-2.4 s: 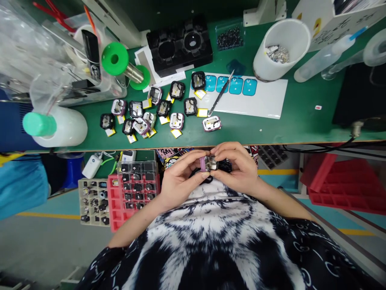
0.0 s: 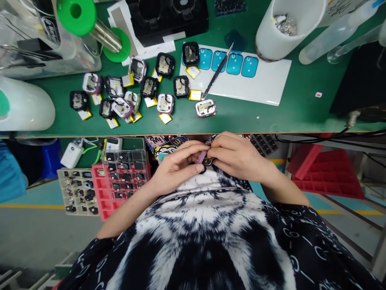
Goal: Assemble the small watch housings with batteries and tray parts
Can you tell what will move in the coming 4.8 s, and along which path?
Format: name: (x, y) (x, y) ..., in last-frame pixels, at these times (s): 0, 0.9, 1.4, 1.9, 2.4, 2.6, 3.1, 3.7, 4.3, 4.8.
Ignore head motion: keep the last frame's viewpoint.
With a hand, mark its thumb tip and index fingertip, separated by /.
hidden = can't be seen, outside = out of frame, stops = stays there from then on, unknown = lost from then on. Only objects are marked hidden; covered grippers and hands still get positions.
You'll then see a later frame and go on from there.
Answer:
purple watch housing: (203, 157) (197, 158) (197, 157) (196, 156) (195, 153) (193, 152) (191, 153) (189, 157) (178, 150) (59, 122)
black watch screen panel: (211, 162) (209, 165) (209, 165) (209, 165) (210, 164) (210, 164) (210, 163) (221, 162) (239, 126) (230, 119)
left hand: (205, 170)/(211, 150) (197, 166)/(203, 148) (196, 161)/(203, 146) (196, 160)/(201, 144) (198, 161)/(201, 143) (198, 160)/(199, 142) (196, 159)/(197, 141) (189, 159)/(197, 144) (174, 147)/(186, 136) (57, 119)/(66, 111)
right hand: (213, 156)/(208, 159) (211, 161)/(204, 162) (210, 163)/(204, 161) (212, 162)/(206, 163) (215, 163)/(208, 162) (215, 163)/(208, 162) (214, 162)/(207, 162) (219, 158)/(215, 160) (228, 127)/(233, 127) (218, 123)/(223, 117)

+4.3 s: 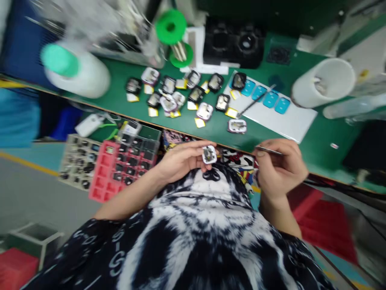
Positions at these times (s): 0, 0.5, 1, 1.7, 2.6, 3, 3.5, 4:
purple watch housing: (209, 154) (121, 100) (120, 96) (119, 91) stops
black watch screen panel: (269, 151) (259, 143) (253, 144) (237, 165) (238, 169) (238, 163) (239, 162) (232, 157)
small white sticker: (334, 146) (334, 146) (334, 146) (334, 146) (338, 150) (327, 152) (268, 164) (244, 164)
left hand: (206, 150)/(216, 145) (117, 97)/(124, 92) (121, 86)/(126, 82) (231, 167)/(232, 159) (244, 175)/(241, 165) (242, 170)/(247, 159) (244, 168)/(245, 161) (239, 161)/(238, 154)
right hand: (258, 150)/(264, 151) (246, 143)/(253, 140) (246, 141)/(249, 141) (234, 168)/(233, 160) (330, 154)/(341, 142) (325, 155)/(327, 146) (270, 165)/(267, 158) (247, 167)/(245, 168)

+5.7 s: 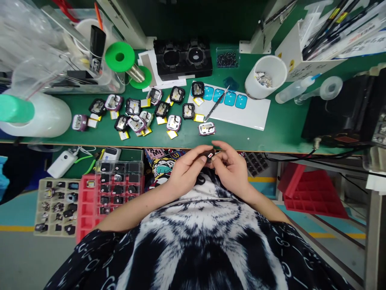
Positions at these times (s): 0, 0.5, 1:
black watch screen panel: (209, 156) (207, 161) (175, 158)
small white sticker: (210, 155) (207, 163) (174, 159)
left hand: (204, 158)/(211, 149) (205, 161)/(211, 153) (181, 163)/(181, 150)
right hand: (214, 158)/(211, 143) (213, 161)/(210, 148) (233, 145)/(238, 131)

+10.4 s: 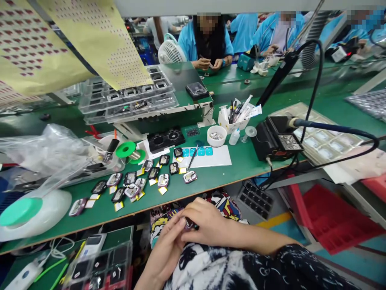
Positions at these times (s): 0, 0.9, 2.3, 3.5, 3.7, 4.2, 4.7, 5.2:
purple watch housing with yellow battery: (188, 222) (186, 222) (181, 217) (178, 217) (179, 217) (180, 223) (184, 221) (193, 183)
black tweezers: (193, 157) (193, 157) (193, 157) (193, 157) (193, 157) (192, 162) (193, 160) (223, 156)
white and purple watch housing: (190, 176) (190, 176) (190, 176) (176, 179) stops
left hand: (185, 220)/(184, 214) (186, 213)/(190, 218) (177, 211)/(185, 206) (180, 219)/(188, 208) (180, 219)/(188, 208) (178, 222)/(188, 211) (186, 213)/(192, 208) (201, 185)/(198, 173)
right hand: (180, 238)/(180, 221) (187, 236)/(188, 223) (186, 223)/(187, 220) (184, 193)/(177, 182) (185, 191)/(177, 182) (197, 158)/(190, 158) (194, 156)/(196, 159) (218, 163)/(216, 157)

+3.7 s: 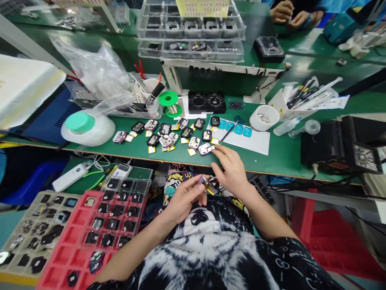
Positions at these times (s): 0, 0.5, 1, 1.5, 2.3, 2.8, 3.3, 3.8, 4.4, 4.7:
purple watch housing with yellow battery: (204, 182) (206, 187) (207, 187) (228, 158) (236, 152) (235, 151) (238, 159) (238, 159) (241, 159) (240, 157)
black tweezers: (228, 132) (225, 137) (225, 136) (265, 143) (266, 157) (232, 176) (249, 158) (256, 154) (272, 155) (279, 160)
left hand: (205, 184)/(210, 178) (203, 186)/(211, 181) (210, 181)/(213, 180) (236, 163)/(234, 151) (239, 146)/(239, 145) (235, 149)/(238, 145) (241, 154)/(244, 152) (241, 161)/(245, 156) (247, 155)/(242, 155) (245, 152)/(240, 153)
right hand: (214, 162)/(210, 150) (234, 135)/(225, 133) (231, 132)/(230, 136) (258, 148)/(260, 141) (256, 151)/(251, 156) (230, 164)/(230, 160) (244, 153)/(241, 160) (243, 151)/(240, 153) (269, 151)/(255, 153) (274, 154)/(260, 153)

